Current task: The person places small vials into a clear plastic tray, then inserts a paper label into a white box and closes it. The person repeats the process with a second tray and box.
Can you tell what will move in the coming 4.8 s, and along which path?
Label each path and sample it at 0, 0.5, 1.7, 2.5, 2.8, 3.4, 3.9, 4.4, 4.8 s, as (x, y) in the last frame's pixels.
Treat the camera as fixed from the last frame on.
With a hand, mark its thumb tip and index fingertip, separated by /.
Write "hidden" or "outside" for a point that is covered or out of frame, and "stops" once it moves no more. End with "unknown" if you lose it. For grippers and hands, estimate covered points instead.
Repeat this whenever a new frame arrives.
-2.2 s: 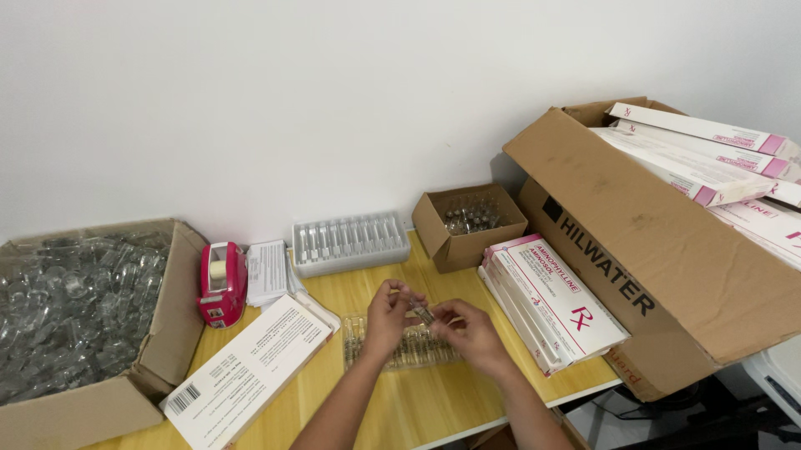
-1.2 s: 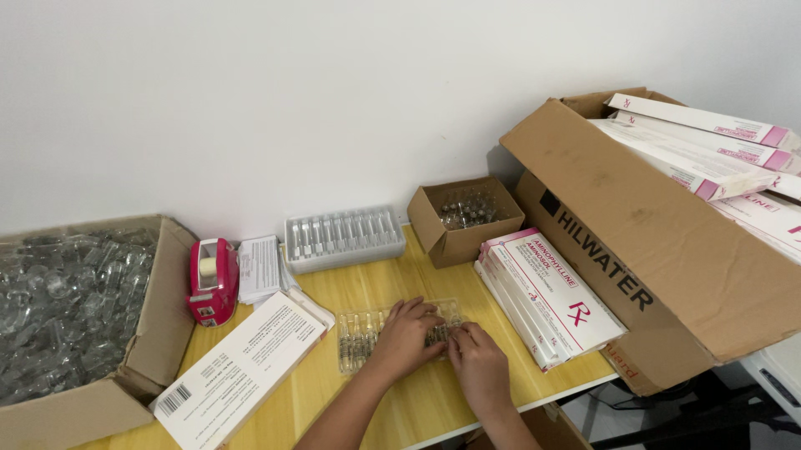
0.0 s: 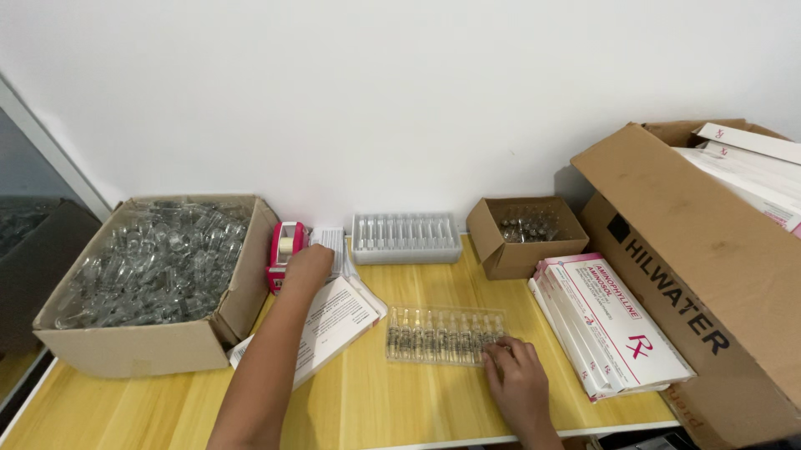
clear plastic tray of vials: (444, 336) (444, 336) (444, 336) (444, 336) (444, 336) (444, 336) (444, 336) (445, 329) (433, 315)
folded paper leaflet: (327, 249) (345, 248) (428, 285) (450, 286) (454, 285) (442, 318) (441, 331) (443, 327) (435, 311)
second folded paper leaflet: hidden hidden hidden (426, 280) (426, 287) (328, 245) stops
white medicine box: (313, 330) (313, 330) (313, 330) (313, 330) (313, 330) (313, 330) (306, 331) (303, 341) (312, 361)
left hand: (322, 264)/(324, 264) (345, 242)/(344, 241) (425, 290)/(404, 269) (427, 289)/(421, 271) (417, 282)/(415, 272) (368, 253)/(360, 239) (358, 345)/(349, 279) (346, 363)/(353, 299) (355, 388)/(368, 316)
right hand: (486, 356)/(490, 347) (481, 347)/(484, 331) (425, 306)/(436, 275) (448, 290)/(448, 281) (454, 286)/(447, 280) (456, 309)/(450, 296) (437, 332)/(439, 316) (448, 370)/(428, 321) (435, 351)/(425, 304)

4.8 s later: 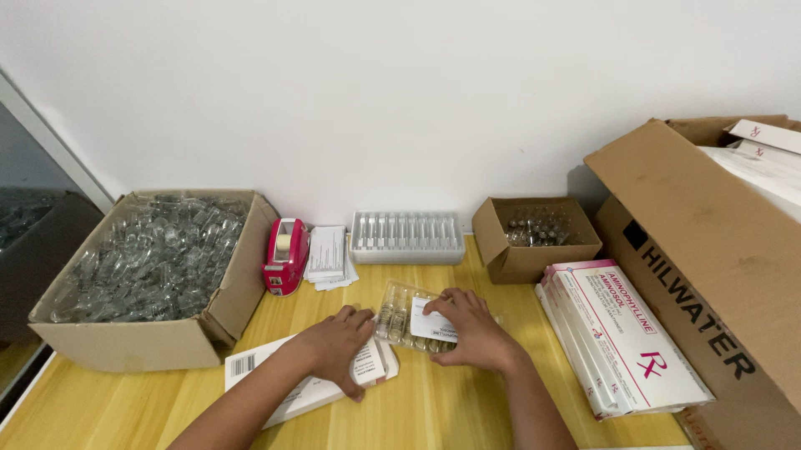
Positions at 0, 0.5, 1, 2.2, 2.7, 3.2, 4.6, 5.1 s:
clear plastic tray of vials: (436, 325) (445, 339) (449, 344) (445, 335) (432, 352) (418, 361) hidden hidden
folded paper leaflet: (438, 321) (436, 335) (449, 333) (430, 331) (410, 348) (399, 359) hidden hidden
white medicine box: (308, 373) (304, 373) (302, 372) (297, 366) (295, 370) (294, 371) (418, 261) (425, 251)
left hand: (354, 400)/(369, 324) (350, 401)/(368, 324) (351, 400)/(368, 324) (371, 384)/(362, 324) (368, 391)/(364, 325) (369, 400)/(369, 336) (453, 271)/(369, 214) (466, 262)/(382, 205)
right hand: (437, 363)/(428, 312) (434, 382)/(419, 325) (400, 397)/(392, 373) (420, 374)/(411, 319) (410, 393)/(389, 342) (398, 403)/(381, 345) (450, 307)/(462, 262) (458, 254)/(452, 242)

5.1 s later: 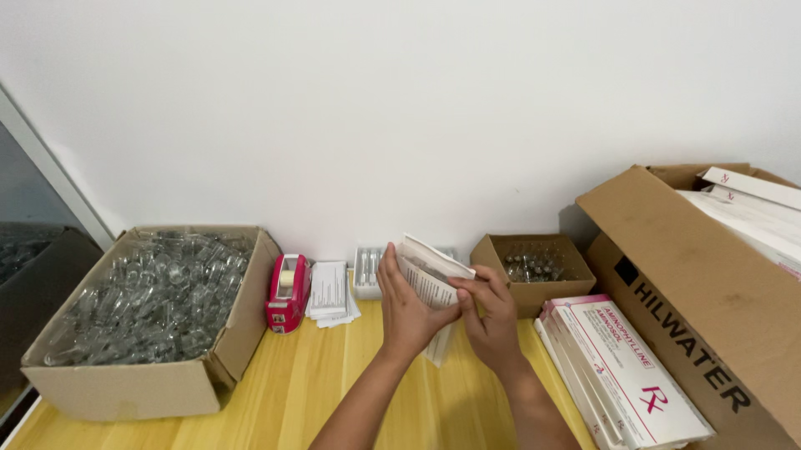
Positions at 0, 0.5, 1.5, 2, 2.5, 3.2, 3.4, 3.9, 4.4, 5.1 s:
white medicine box: (433, 290) (431, 291) (433, 295) (433, 297) (435, 297) (434, 303) (430, 316) stops
left hand: (469, 300)/(387, 244) (468, 301)/(395, 246) (466, 299)/(406, 258) (467, 301)/(409, 256) (468, 304)/(411, 255) (447, 294)/(411, 251) (429, 283)/(407, 259) (425, 287)/(406, 282) (397, 275)/(409, 274) (402, 281)/(406, 274)
right hand: (461, 292)/(455, 280) (450, 262)/(447, 258) (444, 274)/(441, 264) (455, 293)/(439, 270) (465, 291)/(444, 270) (459, 289)/(450, 276) (460, 285)/(449, 277) (459, 302)/(453, 289) (460, 296)/(454, 283) (448, 289)/(432, 274)

